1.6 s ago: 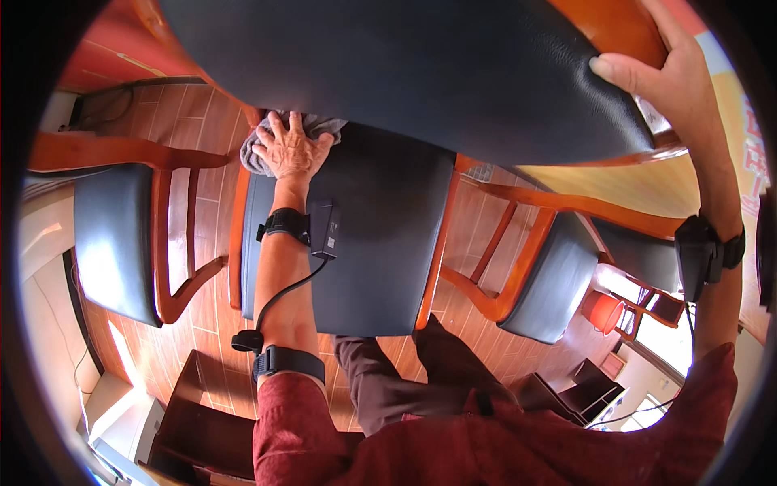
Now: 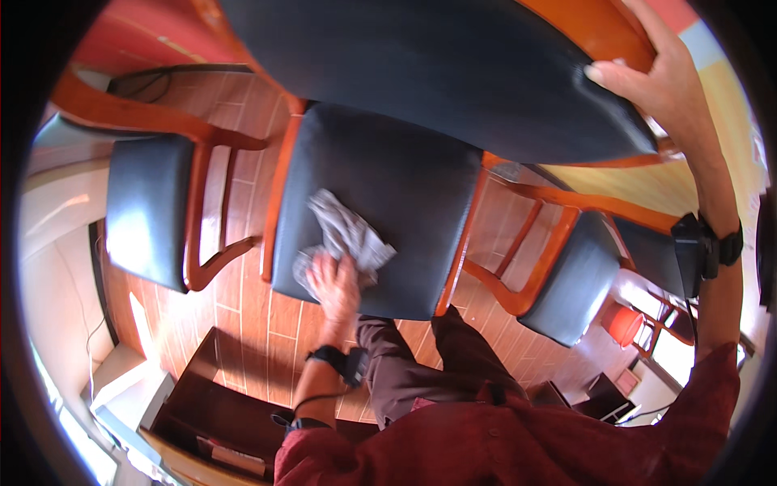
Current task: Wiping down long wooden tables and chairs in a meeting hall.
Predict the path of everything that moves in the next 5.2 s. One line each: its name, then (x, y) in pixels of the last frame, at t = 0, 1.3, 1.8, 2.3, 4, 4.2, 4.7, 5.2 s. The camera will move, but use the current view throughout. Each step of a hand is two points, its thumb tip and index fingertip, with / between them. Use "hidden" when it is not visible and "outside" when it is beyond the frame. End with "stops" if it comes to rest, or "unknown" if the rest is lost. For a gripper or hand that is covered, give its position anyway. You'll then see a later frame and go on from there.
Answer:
grey cleaning cloth: (345, 241) (392, 263) (436, 256) (312, 272) (259, 45) outside (360, 127) (361, 82)
left hand: (353, 272)/(349, 254) (407, 282)/(402, 279) (444, 281)/(448, 277) (291, 291)/(289, 280) (275, 73)/(258, 62) outside (353, 109)/(355, 118) (366, 61)/(366, 71)
right hand: (627, 71)/(620, 23) (603, 71)/(612, 10) unknown

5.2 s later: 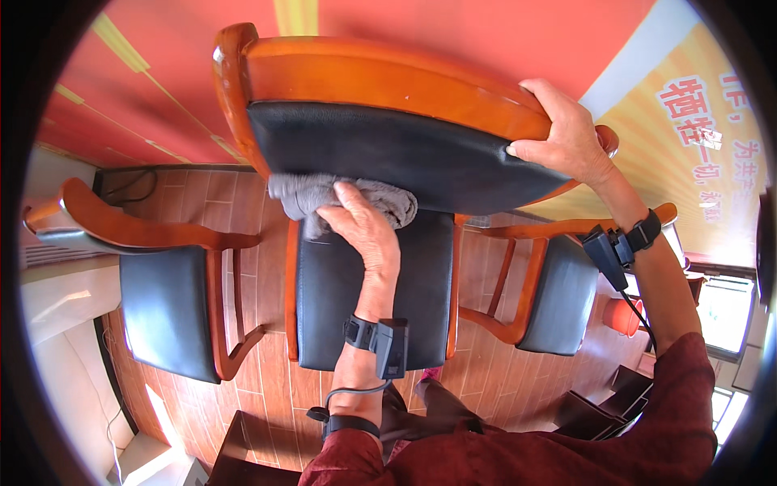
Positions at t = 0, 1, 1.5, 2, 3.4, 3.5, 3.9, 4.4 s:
grey cleaning cloth: (340, 200) (371, 237) (409, 204) (389, 247) (431, 202) (429, 202) (287, 194) (432, 227)
left hand: (341, 185)/(341, 188) (365, 230)/(364, 237) (447, 203)/(435, 194) (383, 251)/(380, 244) (437, 183)/(419, 171) (437, 185)/(407, 172) (355, 155)/(339, 158) (432, 231)/(428, 221)
right hand: (521, 143)/(524, 87) (498, 155)/(507, 93) (497, 155)/(504, 95) (512, 159)/(520, 99) (494, 135)/(476, 110) (499, 132)/(478, 104) (487, 123)/(470, 105) (501, 108)/(491, 99)

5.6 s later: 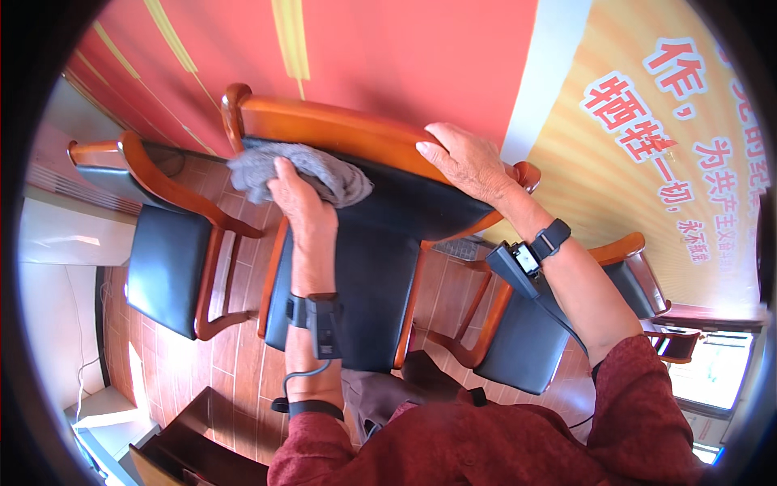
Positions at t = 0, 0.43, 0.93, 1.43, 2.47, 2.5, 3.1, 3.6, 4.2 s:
grey cleaning cloth: (301, 174) (334, 95) (356, 129) (385, 114) (579, 233) (582, 236) (465, 205) (412, 243) (408, 307)
left hand: (277, 162)/(293, 156) (353, 106)/(339, 110) (328, 112)/(327, 104) (417, 120)/(403, 110) (601, 199)/(573, 188) (597, 196)/(570, 187) (426, 103)/(399, 116) (351, 36)/(335, 49) (406, 41)/(382, 61)
right hand: (422, 146)/(436, 141) (450, 115)/(434, 117) (536, 168)/(527, 152) (532, 282)/(527, 270) (583, 240)/(597, 206) (579, 236)/(592, 205) (470, 196)/(476, 185) (414, 239)/(422, 236) (402, 302)/(416, 288)

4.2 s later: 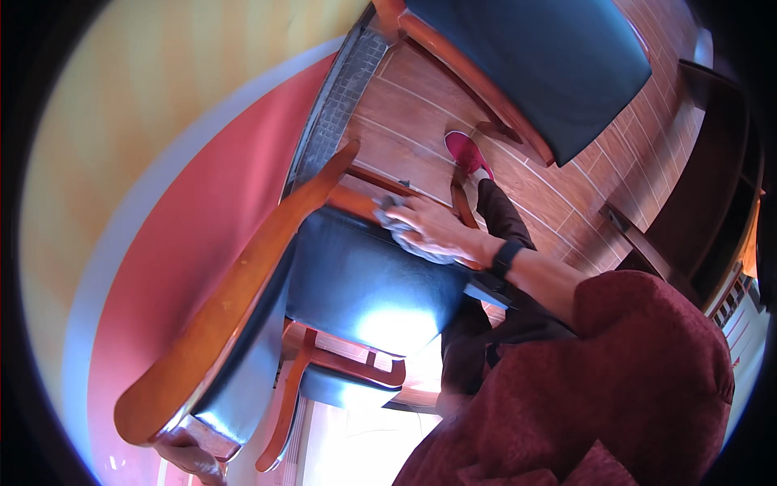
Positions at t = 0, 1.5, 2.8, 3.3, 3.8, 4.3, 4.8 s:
grey cleaning cloth: (410, 231) (410, 226) (450, 18) (460, 65) (454, 50) (524, 110) hidden
left hand: (144, 437)/(155, 417) (160, 408)/(181, 400) (181, 424)/(187, 402) (179, 426)/(195, 414) (182, 429)/(189, 411) (175, 411)/(194, 413) (177, 389)/(190, 391)
right hand: (402, 236)/(386, 212) (399, 232)/(397, 222) (428, 33)/(423, 22) (449, 65)/(451, 43) (434, 49)/(432, 28) (510, 96)/(502, 82) unknown

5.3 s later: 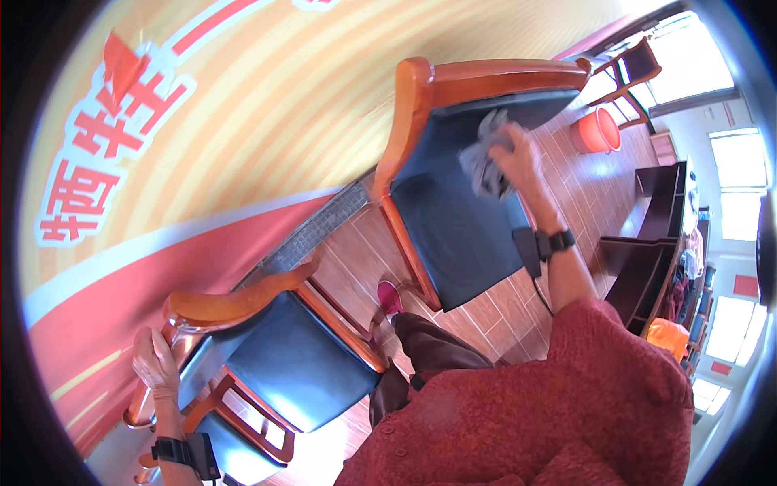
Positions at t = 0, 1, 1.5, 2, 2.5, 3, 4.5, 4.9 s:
grey cleaning cloth: (488, 158) (406, 232) (408, 231) (408, 282) (419, 349) (452, 326) (415, 238) (415, 236)
left hand: (152, 330)/(155, 342) (134, 376)/(124, 359) unknown
right hand: (492, 146)/(497, 133) (397, 200)/(402, 193) (395, 194)/(399, 191) (429, 288)/(428, 282) (456, 350)/(450, 344) (461, 211)/(457, 205) (449, 201)/(450, 196) (449, 199)/(451, 195)

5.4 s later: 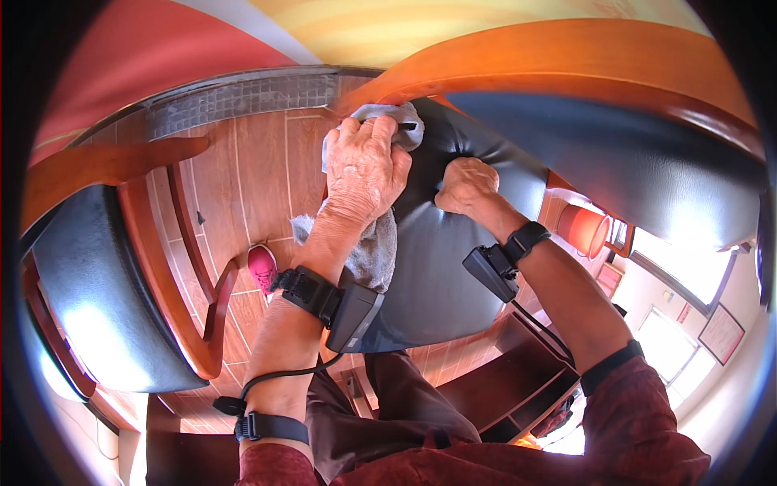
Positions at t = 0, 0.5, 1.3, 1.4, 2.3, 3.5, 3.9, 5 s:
grey cleaning cloth: (364, 213) (350, 155) (313, 148) (317, 144) (322, 141) (331, 231) (307, 303) (308, 255)
left hand: (393, 148)/(393, 131) (398, 166)/(395, 137) (341, 135)/(337, 130) (347, 126)/(341, 122) (349, 130)/(343, 125) (353, 269)/(339, 251) (340, 340)/(320, 318) (321, 264)/(310, 251)
right hand: (450, 197)/(456, 189) (448, 196)/(456, 187) (468, 200)/(472, 196) (470, 201)/(474, 198) (475, 205)/(480, 192) (467, 188)/(470, 183) (467, 184)/(469, 180) (477, 191)/(481, 190)

